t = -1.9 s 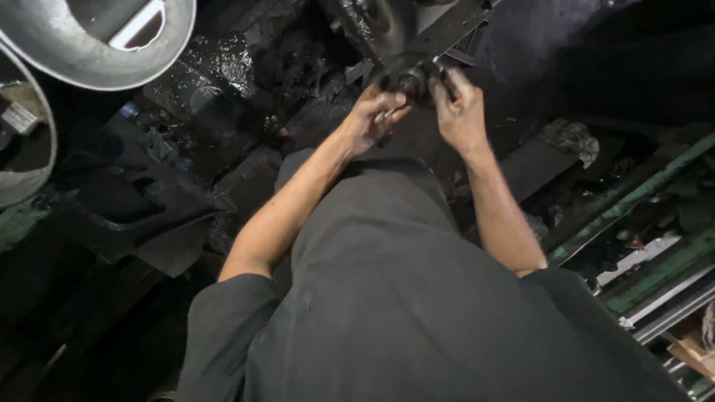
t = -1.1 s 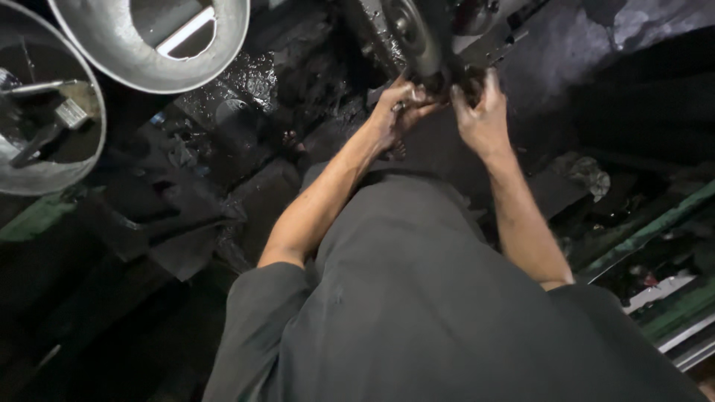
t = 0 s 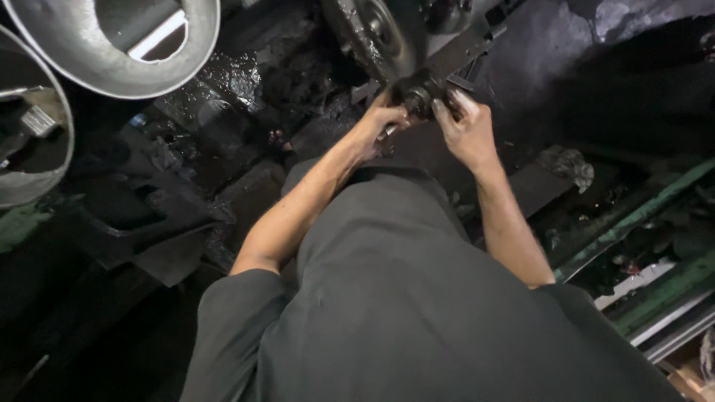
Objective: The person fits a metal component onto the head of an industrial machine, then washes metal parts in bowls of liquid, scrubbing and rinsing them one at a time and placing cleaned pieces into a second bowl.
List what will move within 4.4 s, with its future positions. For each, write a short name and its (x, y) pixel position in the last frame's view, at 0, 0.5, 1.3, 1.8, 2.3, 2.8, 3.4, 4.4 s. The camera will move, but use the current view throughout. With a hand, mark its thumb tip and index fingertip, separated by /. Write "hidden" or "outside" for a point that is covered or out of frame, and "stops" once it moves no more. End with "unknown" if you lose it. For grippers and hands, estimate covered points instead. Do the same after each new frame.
flanged metal hub with shaft: (417, 99) (416, 75) (413, 84) (412, 94) (408, 89) (413, 81) (406, 104) (393, 104)
left hand: (403, 114)/(414, 85) (390, 83)/(392, 85) (383, 89)/(396, 83) (395, 109)/(402, 82) (382, 98)/(395, 86) (383, 95)/(391, 91) (377, 100)/(399, 99) (363, 84)/(393, 93)
right hand: (437, 105)/(440, 97) (435, 68)/(432, 64) (429, 76)/(429, 56) (431, 94)/(431, 88) (423, 83)/(427, 73) (426, 75)/(427, 57) (426, 102)/(423, 93) (413, 92)/(409, 89)

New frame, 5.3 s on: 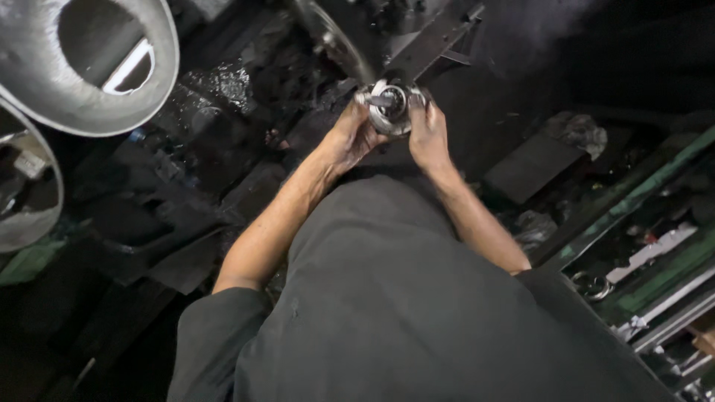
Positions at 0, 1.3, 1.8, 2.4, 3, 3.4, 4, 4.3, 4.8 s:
flanged metal hub with shaft: (391, 106) (406, 129) (372, 98) (392, 114) (374, 99) (373, 99) (430, 119) (388, 101) (384, 98)
left hand: (358, 100)/(390, 89) (372, 135)/(401, 101) (333, 72)/(369, 64) (362, 97)/(393, 98) (342, 82)/(384, 81) (333, 75)/(378, 75) (385, 121)/(397, 116) (350, 84)/(393, 87) (341, 74)/(381, 71)
right hand: (414, 94)/(402, 91) (424, 128)/(424, 105) (397, 69)/(388, 62) (414, 100)/(409, 103) (404, 77)/(392, 73) (396, 75)/(394, 79) (432, 139)/(456, 114) (411, 82)/(397, 83) (405, 72)/(396, 83)

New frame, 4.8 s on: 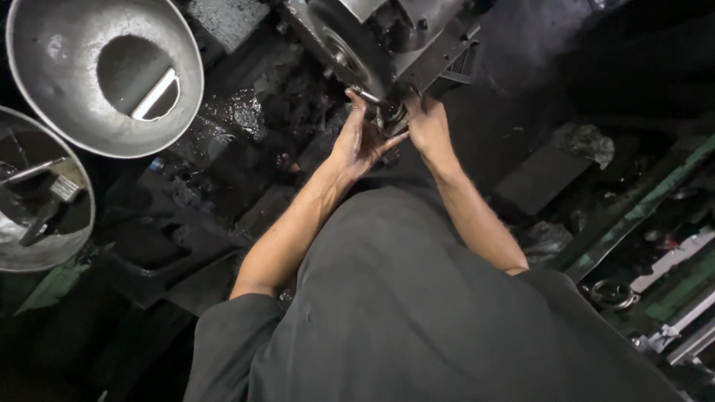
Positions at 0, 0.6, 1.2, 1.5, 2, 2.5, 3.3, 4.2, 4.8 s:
flanged metal hub with shaft: (390, 115) (396, 121) (388, 117) (410, 126) (370, 109) (398, 130) (378, 109) (389, 133) (354, 142)
left hand: (349, 95)/(386, 91) (364, 108)/(400, 105) (348, 94)/(392, 96) (366, 121)/(402, 117) (329, 90)/(369, 85) (365, 112)/(401, 116) (341, 90)/(380, 84) (391, 110)/(403, 121) (341, 123)/(356, 124)
right hand: (409, 90)/(401, 102) (416, 101)/(402, 98) (405, 95)/(399, 95) (417, 139)/(427, 114) (391, 87)/(389, 81) (417, 119)/(415, 110) (395, 83)/(391, 82) (375, 102)/(380, 100) (341, 127)/(335, 124)

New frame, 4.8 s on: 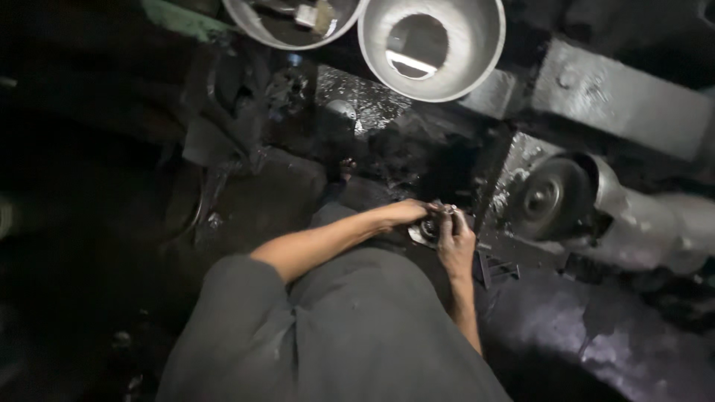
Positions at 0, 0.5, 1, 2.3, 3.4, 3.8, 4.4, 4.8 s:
flanged metal hub with shaft: (430, 227) (306, 166) (260, 86) (293, 25) (305, 43) (270, 21) (289, 37) (283, 21)
black-handled cleaning brush: (294, 12) (294, 12) outside outside outside (316, 18) outside (318, 16)
left hand: (436, 208)/(438, 220) (283, 150)/(306, 141) (236, 69)/(256, 56) outside (294, 2)/(314, 6) outside outside outside
right hand: (445, 213)/(442, 206) (307, 70)/(306, 66) (318, 14)/outside outside (328, 8)/outside (327, 44)/(322, 2) outside (308, 53)/(307, 5)

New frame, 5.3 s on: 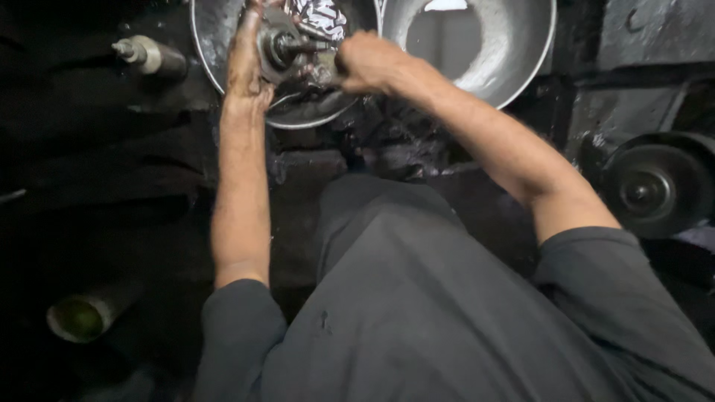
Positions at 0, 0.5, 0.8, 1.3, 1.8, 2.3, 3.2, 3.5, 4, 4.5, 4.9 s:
flanged metal hub with shaft: (281, 47) (404, 96) (484, 176) (546, 226) (555, 211) (556, 217) (592, 226) (593, 227) (557, 224) (562, 215) (558, 212)
black-handled cleaning brush: (337, 65) (321, 81) stops
left hand: (255, 3)/(281, 0) (377, 54)/(408, 55) (478, 158)/(480, 159) (538, 194)/(550, 218) (550, 179)/(566, 210) (555, 188)/(567, 208) (575, 202)/(594, 208) (574, 206)/(609, 217) (542, 198)/(559, 214) (571, 173)/(575, 193) (576, 166)/(571, 191)
right hand: (334, 85)/(353, 73) (440, 111)/(423, 97) (503, 191)/(495, 183) (533, 234)/(554, 222) (547, 225)/(558, 215) (547, 234)/(563, 222) (584, 235)/(598, 220) (582, 236)/(595, 220) (549, 240)/(566, 227) (551, 225)/(560, 220) (550, 223)/(558, 217)

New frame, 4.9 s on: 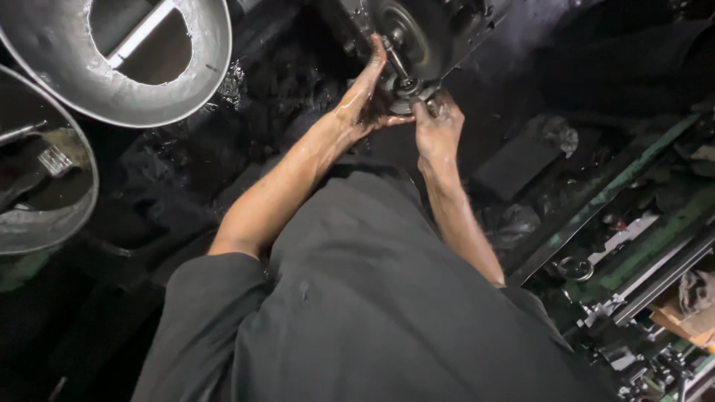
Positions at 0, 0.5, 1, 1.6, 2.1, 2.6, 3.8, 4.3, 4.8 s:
flanged metal hub with shaft: (409, 89) (412, 105) (403, 90) (405, 91) (347, 174) (328, 247) hidden hidden (488, 229)
left hand: (372, 40)/(410, 58) (371, 79)/(417, 95) (358, 52)/(407, 72) (364, 68)/(404, 74) (344, 204)/(338, 152) (299, 275)/(315, 231) unknown
right hand: (413, 104)/(414, 92) (413, 120)/(426, 97) (404, 106)/(407, 93) (407, 106)/(412, 87) (393, 167)/(376, 139) (424, 136)/(415, 124) unknown

